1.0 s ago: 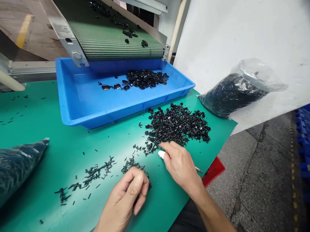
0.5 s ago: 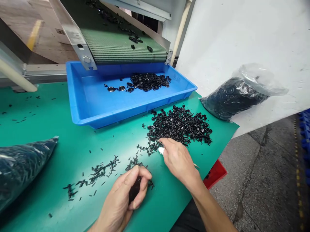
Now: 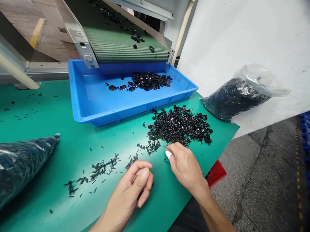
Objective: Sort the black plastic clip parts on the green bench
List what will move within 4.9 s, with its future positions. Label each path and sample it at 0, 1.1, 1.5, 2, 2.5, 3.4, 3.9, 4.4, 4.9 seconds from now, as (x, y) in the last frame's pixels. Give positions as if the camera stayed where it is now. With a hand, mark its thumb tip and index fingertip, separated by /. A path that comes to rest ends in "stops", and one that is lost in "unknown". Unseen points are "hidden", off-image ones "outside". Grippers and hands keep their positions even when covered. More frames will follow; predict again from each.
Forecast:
thin white-handled trimming knife: hidden (205, 189) (205, 197) (199, 195) (201, 186) (202, 198) (197, 166) (190, 159) hidden
handful of black plastic clip parts: hidden (138, 179) (137, 180) hidden hidden hidden hidden (130, 182) (140, 187)
left hand: (148, 167)/(152, 169) (152, 173)/(157, 168) (152, 174)/(155, 169) (152, 174)/(156, 169) (154, 172)/(157, 169) (152, 175)/(155, 171) (146, 168)/(151, 166) (134, 159)/(142, 169) (146, 164)/(152, 166)
right hand: (172, 153)/(166, 155) (171, 180)/(158, 173) (169, 180)/(158, 174) (164, 179)/(155, 176) (165, 177)/(156, 179) (166, 182)/(158, 187) (167, 149)/(160, 147) (162, 146)/(154, 145) (159, 165)/(149, 168)

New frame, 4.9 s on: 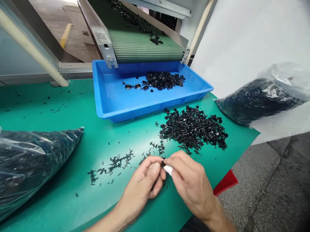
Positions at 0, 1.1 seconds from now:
handful of black plastic clip parts: (154, 184) (151, 177)
round black plastic clip part: (163, 164) (163, 170)
left hand: (160, 163)/(165, 165) (166, 171)/(167, 169)
right hand: (173, 164)/(162, 167) (176, 180)/(167, 168)

